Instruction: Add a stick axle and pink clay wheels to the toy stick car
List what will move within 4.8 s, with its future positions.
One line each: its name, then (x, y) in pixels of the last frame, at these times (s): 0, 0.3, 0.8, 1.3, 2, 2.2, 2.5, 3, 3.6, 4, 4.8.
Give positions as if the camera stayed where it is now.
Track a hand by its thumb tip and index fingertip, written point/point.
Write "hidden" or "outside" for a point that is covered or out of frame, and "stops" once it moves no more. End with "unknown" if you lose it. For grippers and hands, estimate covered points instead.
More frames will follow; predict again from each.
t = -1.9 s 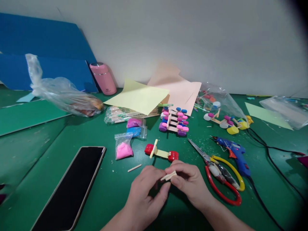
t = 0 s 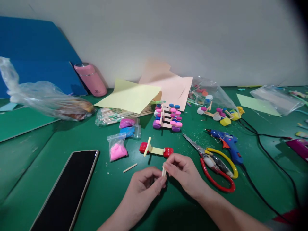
pair of short wooden sticks: (164, 171) (164, 171) (164, 172) (164, 171) (166, 169) (167, 167) (164, 166) (162, 166) stops
left hand: (166, 177)/(167, 183) (166, 175)/(166, 183) (166, 177)/(165, 185) (166, 177)/(165, 185) (167, 175)/(170, 181) (163, 172)/(170, 184) (165, 173)/(164, 184) (163, 172)/(161, 185) stops
right hand: (163, 165)/(168, 173) (163, 163)/(168, 173) (163, 164)/(169, 173) (162, 164)/(169, 173) (165, 161)/(170, 169) (167, 157)/(172, 168) (166, 158)/(169, 170) (162, 167)/(167, 176) (161, 168)/(169, 177) (162, 168)/(169, 176) (163, 164)/(167, 175)

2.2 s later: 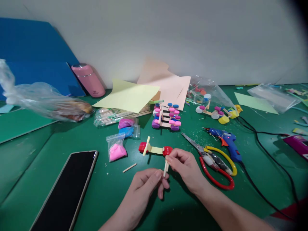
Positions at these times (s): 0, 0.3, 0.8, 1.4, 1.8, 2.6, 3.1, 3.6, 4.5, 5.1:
pair of short wooden sticks: (167, 166) (163, 165) (162, 165) (162, 166) (161, 166) (161, 164) (156, 162) (164, 173) (167, 172) (170, 176)
left hand: (162, 171)/(170, 183) (164, 172)/(164, 183) (162, 171)/(160, 184) (163, 173)/(160, 186) (163, 173)/(159, 185) (163, 171)/(161, 184) (158, 168)/(157, 178) (163, 181)/(161, 192) (163, 174)/(163, 187) (166, 180)/(164, 191)
right hand: (166, 156)/(171, 167) (165, 156)/(168, 169) (161, 166)/(166, 175) (161, 167)/(168, 176) (161, 167)/(168, 175) (162, 163)/(166, 173) (165, 162)/(170, 169) (167, 162)/(164, 164) (177, 154)/(177, 159) (174, 169)/(175, 177)

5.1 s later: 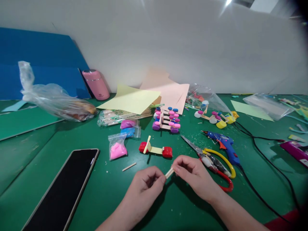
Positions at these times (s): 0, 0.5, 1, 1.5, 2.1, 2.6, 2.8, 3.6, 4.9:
blue hot glue gun: (225, 142) (225, 142) (225, 142) (225, 142) (234, 136) (218, 164) (216, 168) (215, 172) (218, 170)
right hand: (173, 166)/(174, 174) (167, 173)/(167, 176) (172, 164)/(172, 171) (226, 149)/(231, 143) (232, 148)/(233, 148) (221, 185)/(228, 186) (221, 191)/(216, 181) (223, 196)/(214, 179) (226, 194)/(222, 183)

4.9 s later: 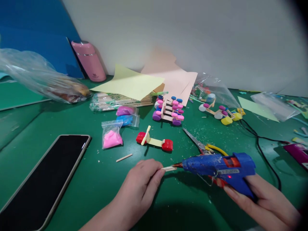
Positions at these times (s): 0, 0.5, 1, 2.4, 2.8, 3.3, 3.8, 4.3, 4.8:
pair of short wooden sticks: (169, 169) (169, 168) (169, 167) (160, 157) (159, 156) (160, 158) (171, 175) stops
short wooden stick: hidden hidden hidden (157, 178) (155, 179) (169, 164) (173, 165) (171, 172) (171, 172)
blue hot glue gun: (223, 169) (226, 169) (227, 164) (226, 141) stops
left hand: (163, 170)/(164, 179) (162, 171)/(164, 179) (163, 170)/(163, 180) (154, 161)/(154, 172) (153, 159)/(153, 170) (153, 161)/(153, 174) (162, 174)/(161, 187) stops
right hand: (227, 193)/(223, 182) (231, 194)/(225, 181) (230, 187)/(226, 180) (161, 180)/(161, 180) (163, 185)/(158, 181) (174, 167)/(166, 167) (176, 167)/(171, 166) (176, 169)/(168, 170) (175, 169)/(168, 170)

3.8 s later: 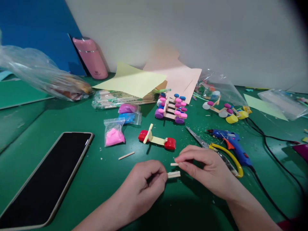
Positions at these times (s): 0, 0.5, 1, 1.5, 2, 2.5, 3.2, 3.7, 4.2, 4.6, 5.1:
short wooden stick: (176, 164) (173, 171) (174, 171) (174, 171) (175, 172) (176, 173) (175, 171) (173, 165) (173, 167) stops
left hand: (164, 173)/(163, 186) (166, 173)/(164, 188) (166, 173)/(164, 188) (166, 173)/(164, 188) (168, 173)/(164, 189) (169, 174)/(164, 190) (168, 172)/(164, 186) (166, 165)/(163, 181) (167, 169)/(165, 183) (169, 169)/(166, 183) (170, 169)/(165, 185)
right hand: (180, 166)/(173, 166) (179, 169)/(171, 170) (178, 169)/(171, 170) (179, 170)/(172, 171) (179, 166)/(171, 171) (177, 169)/(171, 175) (181, 160)/(171, 168) (171, 183)/(167, 160) (170, 180)/(166, 168) stops

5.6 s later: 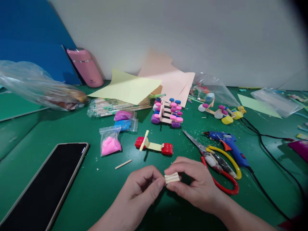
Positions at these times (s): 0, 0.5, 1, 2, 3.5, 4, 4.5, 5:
pair of short wooden sticks: (172, 179) (173, 179) (170, 173) (167, 174) (169, 177) (167, 173) (170, 177) (170, 181)
short wooden stick: (171, 175) (171, 175) (169, 169) (166, 170) (167, 174) (165, 169) (168, 173) (168, 177)
right hand: (168, 188)/(164, 178) (168, 187)/(164, 178) (173, 178)/(167, 169) (170, 177)/(164, 168) (170, 178)/(167, 180) (170, 178)/(164, 171) (167, 185)/(162, 172) (167, 189)/(163, 181)

